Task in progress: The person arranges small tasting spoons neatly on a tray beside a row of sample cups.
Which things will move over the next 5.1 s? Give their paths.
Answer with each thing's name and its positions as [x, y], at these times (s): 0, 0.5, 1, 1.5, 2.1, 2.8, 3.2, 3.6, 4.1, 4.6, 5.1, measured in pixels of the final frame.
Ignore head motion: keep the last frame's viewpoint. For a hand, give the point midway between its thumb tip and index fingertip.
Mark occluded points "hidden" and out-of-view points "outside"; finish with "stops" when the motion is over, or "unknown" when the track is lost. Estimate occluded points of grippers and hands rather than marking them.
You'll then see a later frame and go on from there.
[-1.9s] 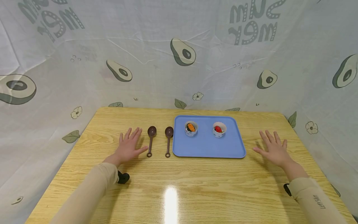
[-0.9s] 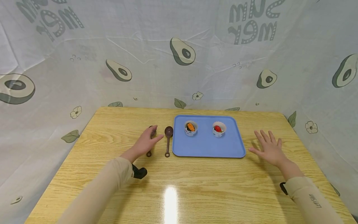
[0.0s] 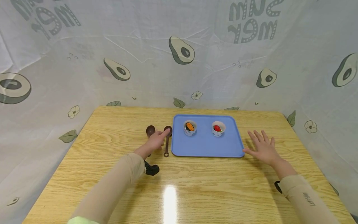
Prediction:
brown plastic spoon: [167, 139] [167, 139] [168, 139] [168, 139] [165, 137] [165, 135] [167, 134] [169, 134] [173, 133] [177, 132] [185, 131]
left hand: [163, 131] [164, 136] [164, 140] [164, 141] [162, 138] [162, 136] [164, 136] [166, 135] [169, 134] [173, 134] [181, 132]
right hand: [241, 140] [234, 142] [230, 145] stops

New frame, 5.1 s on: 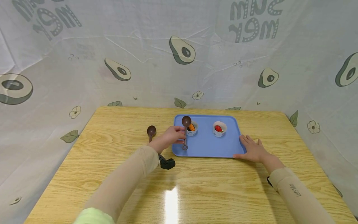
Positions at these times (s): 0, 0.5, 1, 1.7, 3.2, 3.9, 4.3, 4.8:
brown plastic spoon: [186, 131] [192, 130] [199, 130] [204, 132] [202, 139] stops
left hand: [182, 133] [188, 132] [196, 132] [200, 136] [199, 142] [199, 141] [199, 140] [192, 135]

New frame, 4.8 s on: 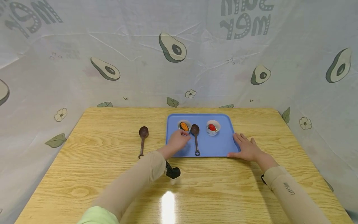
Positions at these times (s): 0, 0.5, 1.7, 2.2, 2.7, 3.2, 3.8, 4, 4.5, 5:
brown plastic spoon: [143, 141] [143, 141] [143, 141] [143, 141] [143, 141] [145, 140] [150, 137] [151, 135] [154, 133] [158, 131]
left hand: [186, 135] [164, 127] [136, 137] [140, 141] [140, 141] [142, 139] [147, 137] [148, 136] [151, 133] [155, 132]

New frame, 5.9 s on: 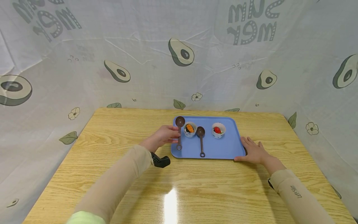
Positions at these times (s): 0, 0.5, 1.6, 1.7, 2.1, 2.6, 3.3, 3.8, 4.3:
brown plastic spoon: [180, 131] [188, 133] [213, 133] [216, 134] [224, 133] [230, 132] [234, 135] [234, 138] [232, 140]
left hand: [176, 132] [185, 133] [210, 134] [212, 134] [221, 134] [228, 134] [230, 138] [230, 141] [228, 142]

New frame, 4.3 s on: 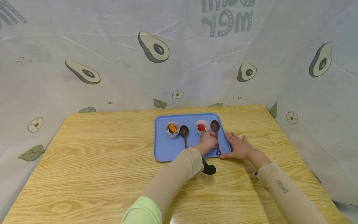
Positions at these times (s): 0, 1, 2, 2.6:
left hand: [213, 139] [212, 140] [212, 140] [197, 130]

